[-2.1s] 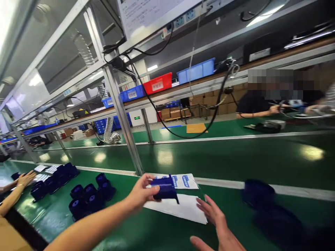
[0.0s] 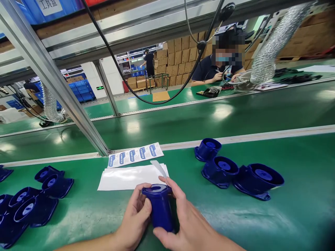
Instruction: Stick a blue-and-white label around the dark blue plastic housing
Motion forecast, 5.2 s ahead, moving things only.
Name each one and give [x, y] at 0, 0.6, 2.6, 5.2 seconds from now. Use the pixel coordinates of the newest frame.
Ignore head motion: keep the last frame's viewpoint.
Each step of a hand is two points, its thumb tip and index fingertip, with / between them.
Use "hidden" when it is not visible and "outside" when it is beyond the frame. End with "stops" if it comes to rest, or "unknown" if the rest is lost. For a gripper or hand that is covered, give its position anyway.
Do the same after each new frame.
dark blue plastic housing: [161, 207] [154, 199] stops
blue-and-white label: [159, 169] [179, 199] hidden hidden
left hand: [149, 199]/[152, 188] [145, 191]/[145, 174] [152, 195]/[151, 182] [152, 196]/[151, 183]
right hand: [161, 227]/[167, 179] [190, 196]/[190, 200] unknown

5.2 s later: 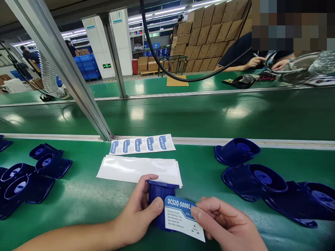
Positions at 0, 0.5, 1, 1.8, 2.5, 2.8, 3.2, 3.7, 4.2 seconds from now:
dark blue plastic housing: [161, 202] [161, 202] [162, 204] [170, 214] [170, 214] [171, 216] [164, 197] [166, 205] [166, 211]
blue-and-white label: hidden hidden hidden [187, 229] [187, 229] [186, 229] [174, 197] [172, 206] [170, 213]
left hand: [161, 200]/[159, 180] [161, 199]/[159, 180] [159, 201]/[159, 181] [166, 209]/[165, 191] [166, 206]/[165, 191] [167, 209]/[165, 193] [152, 194]/[147, 181] [164, 223]/[154, 189] [159, 223]/[163, 194]

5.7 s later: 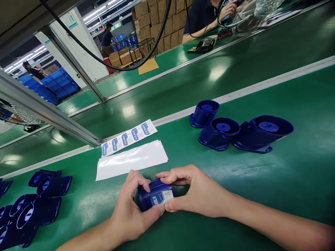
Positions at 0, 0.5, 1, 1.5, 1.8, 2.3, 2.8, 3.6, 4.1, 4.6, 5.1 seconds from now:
dark blue plastic housing: [155, 196] [156, 196] [157, 198] [160, 201] [162, 201] [160, 201] [160, 202] [157, 207] [160, 207] [163, 209] [161, 209]
blue-and-white label: [161, 198] [162, 197] [163, 198] [165, 206] [166, 208] [164, 204] [165, 206] [163, 212] [166, 211] [169, 220] [168, 217]
left hand: [163, 202]/[147, 193] [164, 202]/[146, 197] [167, 200]/[150, 200] [153, 184]/[152, 188] [148, 188]/[153, 188] [146, 181]/[149, 177] [148, 185]/[150, 180] [148, 185]/[149, 177] [149, 190]/[151, 179] [150, 192]/[152, 179] [151, 193]/[149, 176]
right hand: [166, 211]/[165, 191] [167, 210]/[166, 195] [168, 208]/[169, 197] [162, 186]/[167, 186] [163, 171]/[167, 182] [163, 214]/[148, 184] [157, 210]/[155, 207] [162, 216]/[152, 203] [155, 227]/[149, 215] [149, 212]/[148, 206] [168, 208]/[156, 195]

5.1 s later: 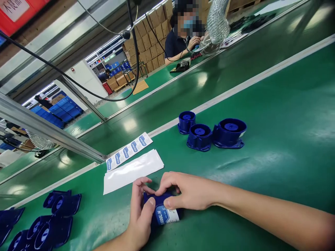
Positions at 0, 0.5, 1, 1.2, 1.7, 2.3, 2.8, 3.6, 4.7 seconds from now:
dark blue plastic housing: [161, 208] [159, 209] [161, 213] [158, 190] [159, 195] [154, 194] [153, 195] [153, 196] [154, 187]
blue-and-white label: [167, 214] [162, 212] [164, 221] [160, 193] [161, 200] [153, 202] [153, 203] [153, 205] [155, 190]
left hand: [150, 194]/[148, 181] [149, 192]/[148, 176] [135, 185]/[145, 174] [140, 195]/[145, 172] [145, 195]/[149, 184] [152, 192]/[147, 180] [154, 192]/[146, 175] [148, 195]/[141, 172] [163, 214]/[132, 176]
right hand: [166, 206]/[156, 197] [186, 233]/[150, 189] [176, 236]/[149, 191] [166, 217]/[154, 169] [167, 208]/[151, 172] [162, 199]/[146, 176] [163, 199]/[147, 178] [163, 199]/[147, 181] [164, 202]/[151, 163]

